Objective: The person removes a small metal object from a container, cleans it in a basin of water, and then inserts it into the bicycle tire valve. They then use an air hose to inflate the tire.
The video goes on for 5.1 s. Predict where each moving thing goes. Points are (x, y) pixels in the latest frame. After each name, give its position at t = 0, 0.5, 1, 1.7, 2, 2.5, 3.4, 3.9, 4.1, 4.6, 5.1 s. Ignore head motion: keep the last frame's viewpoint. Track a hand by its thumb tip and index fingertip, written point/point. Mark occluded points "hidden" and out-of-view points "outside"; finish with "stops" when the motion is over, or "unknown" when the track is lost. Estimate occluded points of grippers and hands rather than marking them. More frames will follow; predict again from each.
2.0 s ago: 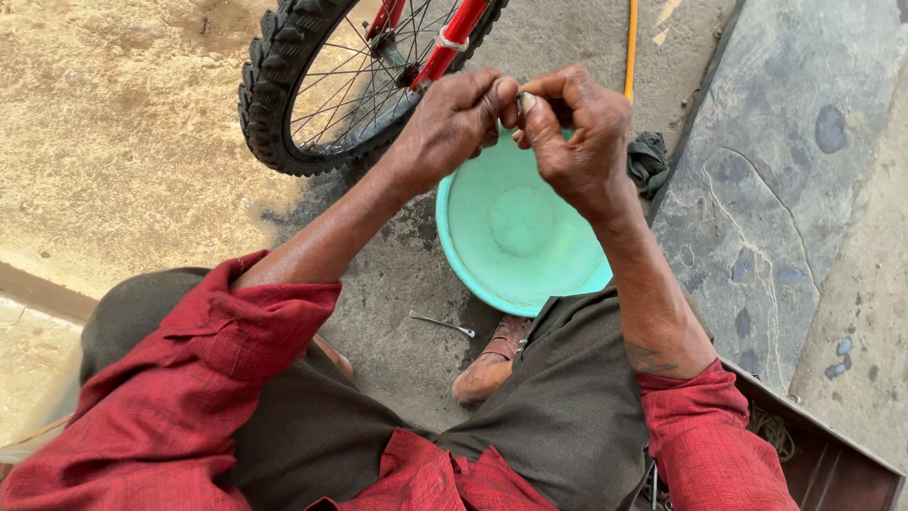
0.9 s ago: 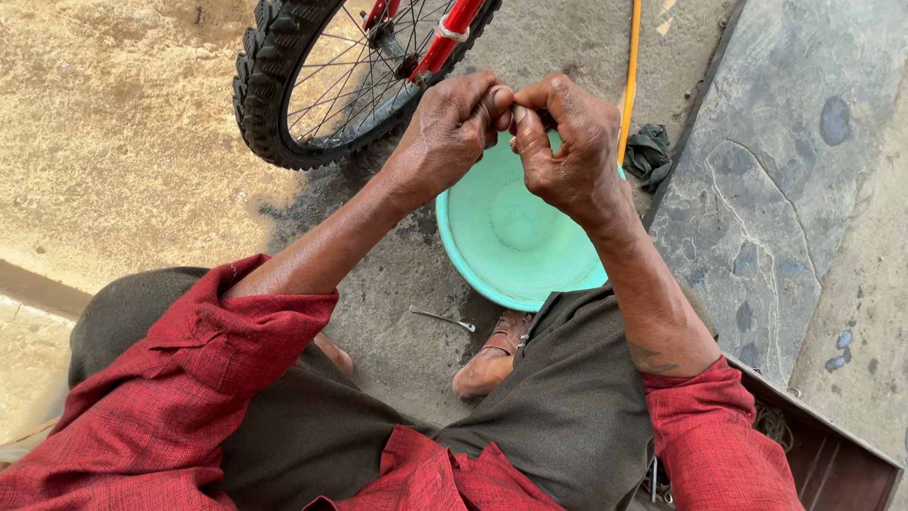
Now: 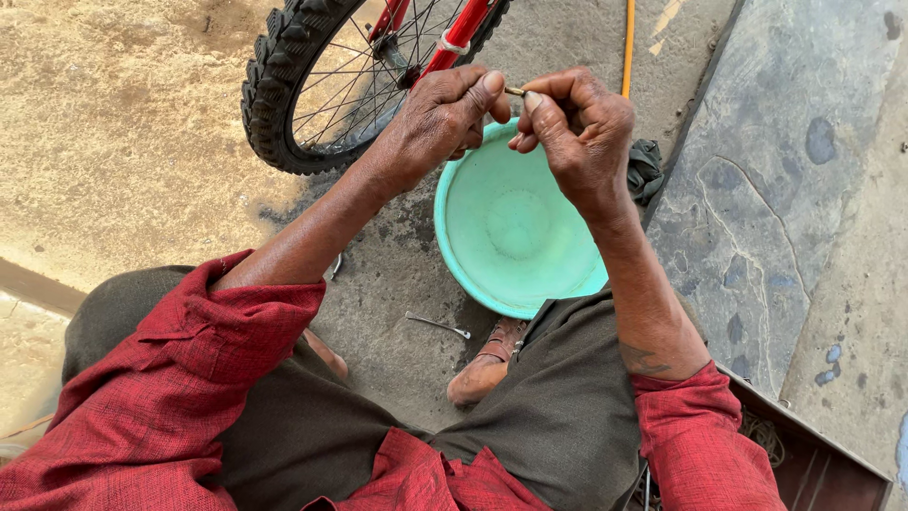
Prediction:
small metal valve pin: (515, 92) (517, 94) (516, 100) (517, 113) (518, 104) (520, 88) (520, 97) (511, 105) (510, 104) (510, 102) hidden
left hand: (494, 73)/(496, 116) (509, 91)/(504, 95) (510, 99)/(504, 102) (503, 100)/(498, 127) (509, 93)/(499, 123) (508, 74)/(505, 100) (513, 95)/(517, 92) (507, 105)/(500, 104) (503, 106)/(496, 108) (503, 107)/(499, 96) (497, 105)/(488, 106)
right hand: (532, 95)/(526, 93) (535, 99)/(525, 91) (526, 103)/(526, 99) (523, 112)/(522, 112) (522, 109)/(520, 108) (536, 96)/(536, 88) (530, 103)/(530, 98) (519, 113)/(521, 112) (516, 112)/(517, 111) (519, 103)/(519, 103) (524, 115)/(517, 113)

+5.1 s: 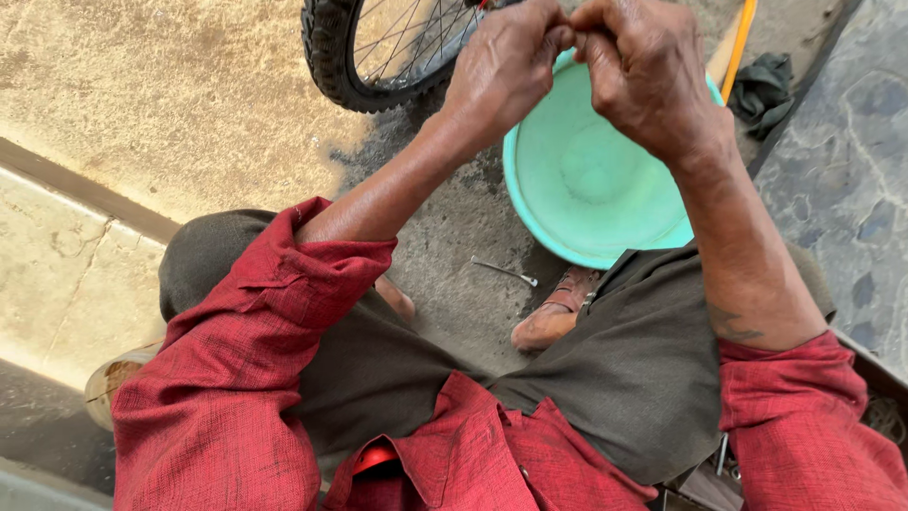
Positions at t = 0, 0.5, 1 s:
left hand: (562, 24)/(552, 26) (523, 31)/(522, 56) unknown
right hand: (592, 31)/(583, 29) (537, 57)/(517, 52) (583, 62)/(575, 58)

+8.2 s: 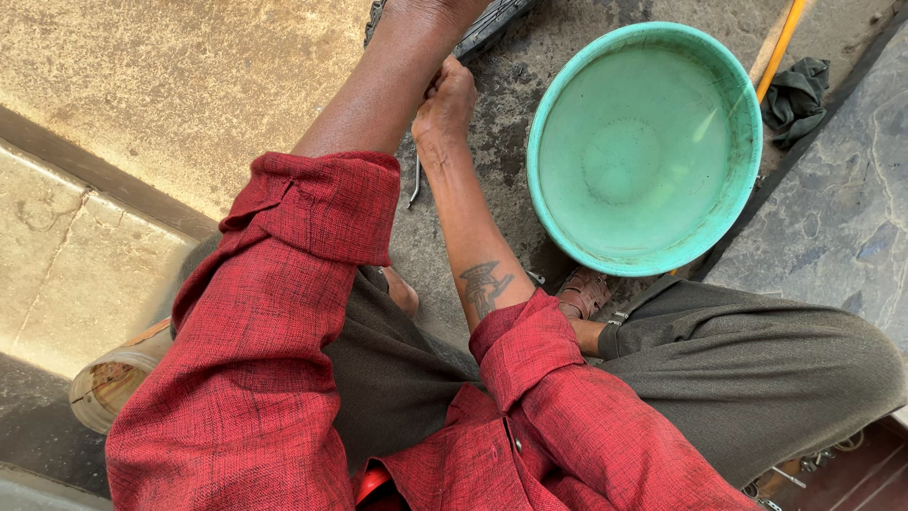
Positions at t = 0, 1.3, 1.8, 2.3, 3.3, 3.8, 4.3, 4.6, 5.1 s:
orange air hose: (780, 50) (780, 50) (780, 50) (780, 50) (780, 50) (780, 50) (704, 283) (685, 272) (786, 127)
bicycle wheel with knobby tire: hidden hidden hidden hidden (525, 23) outside outside outside outside
right hand: (439, 64)/(429, 71) (431, 49)/(435, 72) (420, 54)/(421, 72) (405, 51)/(408, 70) (409, 81)/(401, 68) (657, 221)/(658, 214) (607, 299)/(618, 292) (602, 299)/(609, 293) (619, 288)/(626, 288)

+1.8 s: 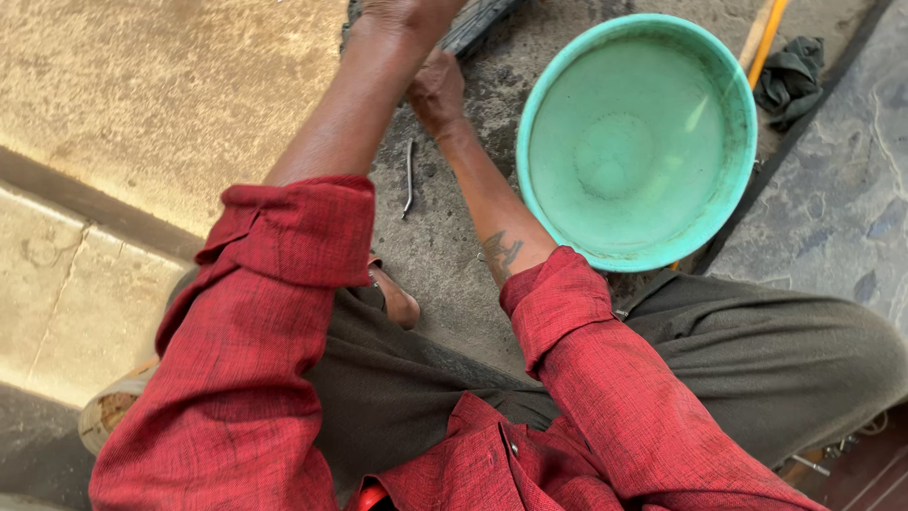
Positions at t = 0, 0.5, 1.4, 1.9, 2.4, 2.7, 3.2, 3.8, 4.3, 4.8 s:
orange air hose: (766, 43) (766, 43) (766, 43) (766, 43) (706, 262) (686, 252) (775, 94) (875, 170) outside outside
bicycle wheel with knobby tire: hidden hidden (487, 15) outside outside outside outside outside outside outside
right hand: (394, 57)/(397, 74) (378, 54)/(384, 73) (384, 84)/(376, 72) (651, 202)/(652, 194) (611, 285)/(621, 277) (606, 286)/(613, 279) (622, 274)/(630, 272) (772, 270)/(772, 252) outside outside

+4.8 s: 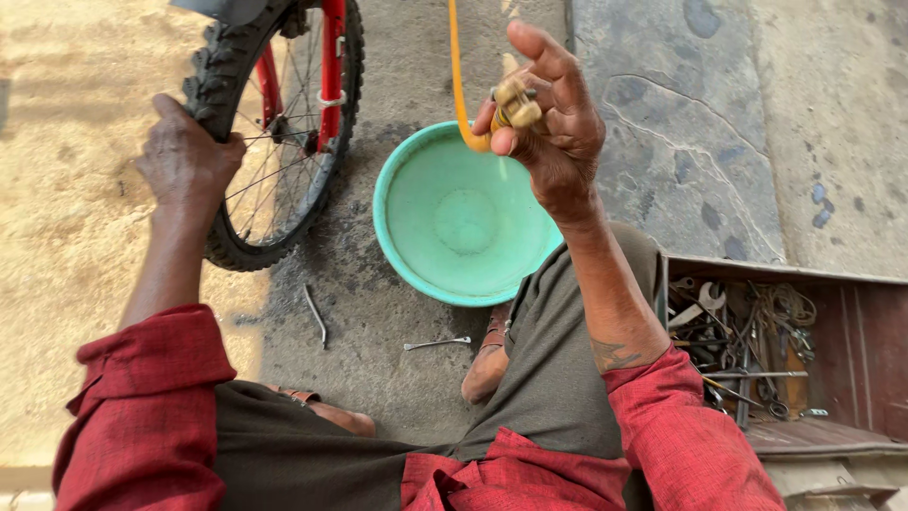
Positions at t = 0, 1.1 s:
orange air hose: (460, 99) (472, 142)
bicycle wheel with knobby tire: (272, 128) (294, 187)
left hand: (233, 140)/(181, 115) (248, 191)/(201, 173)
right hand: (499, 141)/(517, 42) (365, 185)/(374, 190)

